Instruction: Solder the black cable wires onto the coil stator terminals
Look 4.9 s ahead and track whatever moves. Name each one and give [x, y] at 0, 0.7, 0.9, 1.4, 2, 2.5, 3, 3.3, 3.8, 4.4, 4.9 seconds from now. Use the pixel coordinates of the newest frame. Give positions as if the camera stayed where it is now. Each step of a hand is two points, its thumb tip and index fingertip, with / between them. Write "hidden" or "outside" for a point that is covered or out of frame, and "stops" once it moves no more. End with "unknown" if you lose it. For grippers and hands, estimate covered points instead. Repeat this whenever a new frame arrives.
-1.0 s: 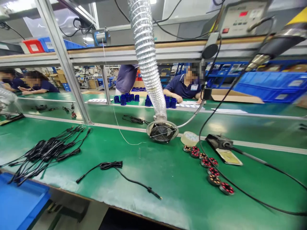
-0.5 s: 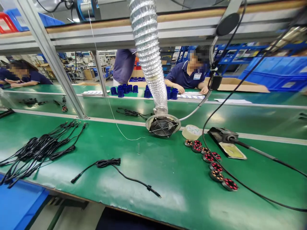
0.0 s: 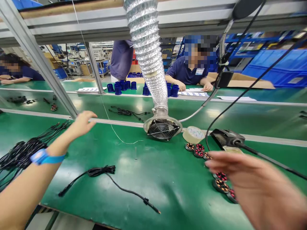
soldering iron: [261, 155] [261, 155] [261, 155] [261, 155] [261, 155] [261, 155] [286, 167] outside [235, 195] [203, 154] [181, 171]
bundled black cable: [124, 112] [124, 112] [122, 108] [97, 101] [111, 165] [126, 156] [138, 154] stops
bundled black cable: [124, 112] [124, 112] [121, 108] [97, 101] [106, 166] [117, 163] [114, 161] [115, 163] [117, 160] stops
red coil stator: hidden hidden hidden hidden hidden hidden hidden hidden hidden [197, 149] [167, 166]
thin solder wire: [105, 109] [105, 109] [105, 109] [105, 109] [105, 109] [105, 109] [105, 109] [105, 109] [116, 113] [122, 133] [127, 128]

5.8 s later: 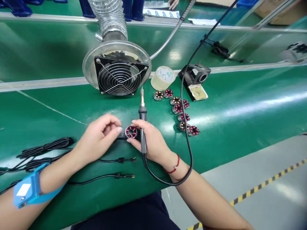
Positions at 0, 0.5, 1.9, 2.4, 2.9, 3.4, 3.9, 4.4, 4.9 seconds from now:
soldering iron: [143, 131] [141, 132] [142, 131] [151, 131] [144, 136] [141, 138] [140, 133] [159, 147] [160, 153]
bundled black cable: [49, 147] [47, 149] [50, 144] [35, 154] hidden hidden [12, 148] [38, 135] [59, 128]
red coil stator: [131, 132] [129, 134] [130, 131] [129, 132] [125, 135] [124, 140] [129, 130] stops
left hand: [121, 128]/[118, 128] [122, 128]/[117, 135] [121, 137]/[116, 136] [118, 137]/[113, 139] [117, 126]/[114, 136] [124, 137]/[117, 148] [117, 131]/[113, 136] stops
right hand: [128, 137]/[129, 123] [125, 140]/[127, 127] [129, 136]/[130, 121] [134, 134]/[137, 118] [123, 133]/[131, 117] [121, 137]/[129, 122] [132, 135]/[130, 119] [145, 139]/[142, 124] [140, 146]/[145, 143]

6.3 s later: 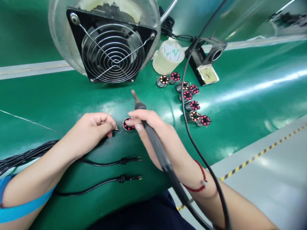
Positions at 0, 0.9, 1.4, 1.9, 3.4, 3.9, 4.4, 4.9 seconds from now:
soldering iron: [154, 142] [136, 132] [138, 133] [139, 131] [189, 167] [190, 167] [185, 155] [137, 132]
bundled black cable: [29, 155] [9, 167] [5, 166] [15, 163] [44, 153] [47, 151] [48, 151] [42, 154]
right hand: [134, 126]/[124, 117] [123, 128]/[118, 113] [122, 129]/[121, 113] [127, 128]/[121, 110] [150, 148]/[158, 149] [149, 147]/[158, 149] [148, 135]/[143, 121] [130, 125]/[119, 109]

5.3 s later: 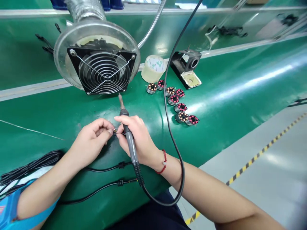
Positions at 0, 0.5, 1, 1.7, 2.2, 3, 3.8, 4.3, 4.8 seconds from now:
soldering iron: [130, 141] [134, 139] [136, 140] [150, 136] [175, 156] [173, 150] [138, 136] [133, 140] [131, 140]
bundled black cable: [35, 166] [27, 169] [34, 166] [36, 164] [43, 162] [49, 158] [42, 162] [32, 171] [32, 172]
left hand: [115, 131]/[112, 134] [112, 133]/[116, 141] [113, 133]/[114, 139] [115, 134]/[115, 140] [116, 134]/[116, 140] [116, 132]/[116, 137] [114, 135]/[114, 128] [115, 133]/[109, 137] [119, 135]/[112, 140]
right hand: [121, 132]/[113, 121] [122, 132]/[114, 119] [128, 135]/[115, 121] [133, 128]/[128, 112] [147, 146]/[152, 145] [147, 144]/[148, 136] [128, 131]/[119, 117] [126, 136]/[116, 120] [123, 136]/[112, 121]

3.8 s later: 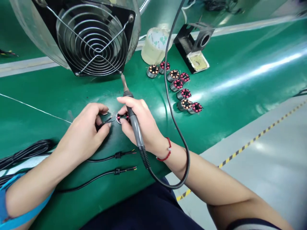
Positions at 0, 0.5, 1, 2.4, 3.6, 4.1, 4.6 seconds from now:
soldering iron: [135, 125] [129, 128] [127, 128] [130, 122] [122, 128] [113, 109] [217, 103]
bundled black cable: [26, 153] [12, 163] [13, 164] outside stops
red coil stator: [122, 118] [121, 121] [119, 121] [123, 115] [97, 92] stops
left hand: [108, 123]/[109, 116] [109, 121]/[103, 125] [113, 124]/[106, 128] [52, 90]/[69, 100] [103, 117]/[97, 115] unknown
right hand: [123, 119]/[113, 103] [122, 125]/[110, 106] [119, 125]/[105, 108] [123, 120]/[116, 103] [112, 127]/[101, 109] [107, 130]/[100, 115] [201, 97]/[192, 82]

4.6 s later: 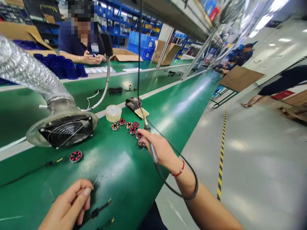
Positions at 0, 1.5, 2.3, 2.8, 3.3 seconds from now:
soldering iron: [151, 144] [110, 177] [110, 178] [109, 178] [107, 180]
copper coil stator: [142, 142] [100, 179] [101, 180] [100, 178] [97, 179]
right hand: [143, 142]/[135, 135] [96, 188]/[91, 171] [93, 190]/[93, 171] [99, 184]/[91, 170] [97, 185]/[88, 171]

